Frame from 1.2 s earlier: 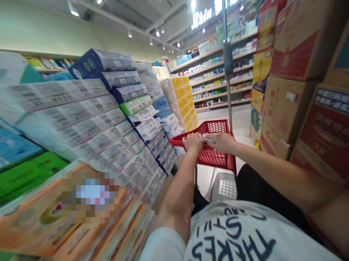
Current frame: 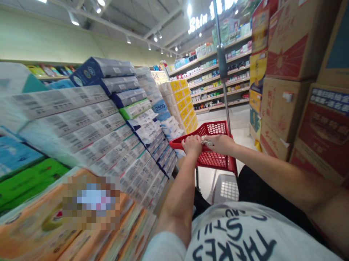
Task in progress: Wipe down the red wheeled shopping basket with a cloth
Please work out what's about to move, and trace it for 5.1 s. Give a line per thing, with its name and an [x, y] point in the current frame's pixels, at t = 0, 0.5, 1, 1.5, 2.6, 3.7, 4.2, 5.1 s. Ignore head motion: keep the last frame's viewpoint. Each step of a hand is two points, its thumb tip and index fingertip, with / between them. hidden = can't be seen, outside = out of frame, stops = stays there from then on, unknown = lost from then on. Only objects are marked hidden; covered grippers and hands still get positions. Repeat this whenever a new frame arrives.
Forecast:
right hand: [207, 145]/[204, 141] [207, 145]/[205, 142] [207, 146]/[205, 142] [207, 145]/[208, 142] [208, 144]/[212, 144] stops

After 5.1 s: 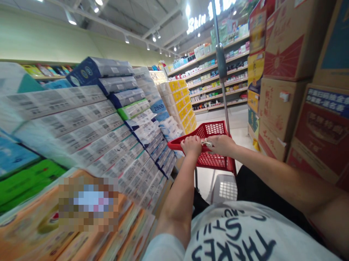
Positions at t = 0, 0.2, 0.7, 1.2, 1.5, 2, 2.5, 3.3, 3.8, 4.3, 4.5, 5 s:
right hand: [208, 146]/[209, 145] [208, 145]/[210, 144] [208, 146]/[210, 145] [208, 146]/[210, 145] [208, 147]/[210, 145] [208, 147]/[210, 145] [208, 147]/[210, 145] [209, 147]/[212, 145] [209, 149]/[207, 143] [211, 150]/[206, 143] [211, 147]/[211, 146] [214, 149]/[210, 144]

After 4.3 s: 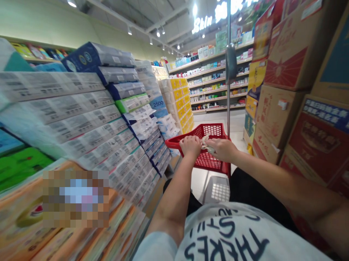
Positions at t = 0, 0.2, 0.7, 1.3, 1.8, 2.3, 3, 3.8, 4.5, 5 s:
left hand: [197, 138]/[198, 142] [197, 137]/[197, 142] [196, 139]/[196, 142] [203, 143]/[204, 145] [199, 140]/[201, 141] [195, 139]/[197, 137] [196, 138]/[198, 138] stops
right hand: [209, 151]/[205, 143] [209, 148]/[209, 147] [213, 149]/[208, 144] [211, 151]/[207, 149] [204, 151]/[205, 147] [215, 158]/[205, 158] [212, 160]/[202, 157] [214, 157]/[204, 150] [211, 153]/[204, 148] [209, 151]/[204, 148]

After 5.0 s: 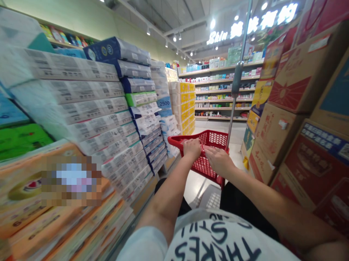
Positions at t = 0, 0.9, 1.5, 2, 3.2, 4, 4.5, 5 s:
right hand: [208, 156]/[204, 153] [214, 160]/[206, 155] [218, 154]/[212, 153] [211, 153]/[207, 152] [208, 156]/[203, 152] [211, 150]/[207, 151] [207, 155]/[201, 151] [208, 157]/[202, 151]

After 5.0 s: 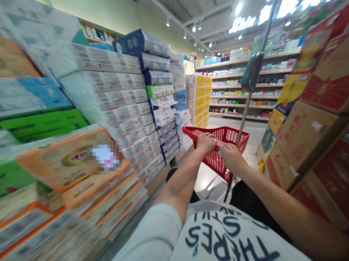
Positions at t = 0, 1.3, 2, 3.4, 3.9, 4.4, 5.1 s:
red wheeled shopping basket: [222, 151] [222, 151] [223, 148] [228, 146] [233, 149] [237, 151] [236, 151]
small crumpled whitish cloth: hidden hidden [228, 147] [212, 143] [208, 140] [207, 139] [204, 150]
left hand: [216, 139]/[216, 141] [216, 138]/[216, 141] [210, 137]/[213, 135] [203, 139]/[206, 134] [200, 138]/[205, 133] [200, 138]/[207, 137] [200, 139]/[207, 138]
right hand: [222, 151]/[217, 145] [226, 147]/[220, 143] [229, 151]/[222, 144] [213, 151]/[205, 143] [210, 147]/[204, 143] [208, 154]/[201, 151] [207, 161]/[202, 159]

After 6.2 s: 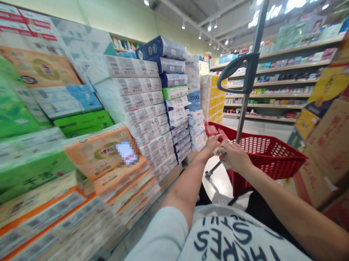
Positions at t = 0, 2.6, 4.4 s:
red wheeled shopping basket: [255, 156] [256, 154] [244, 154]
small crumpled whitish cloth: [221, 152] [225, 157] [216, 148]
right hand: [225, 154]/[222, 149] [224, 153]/[220, 145] [219, 144]/[213, 148]

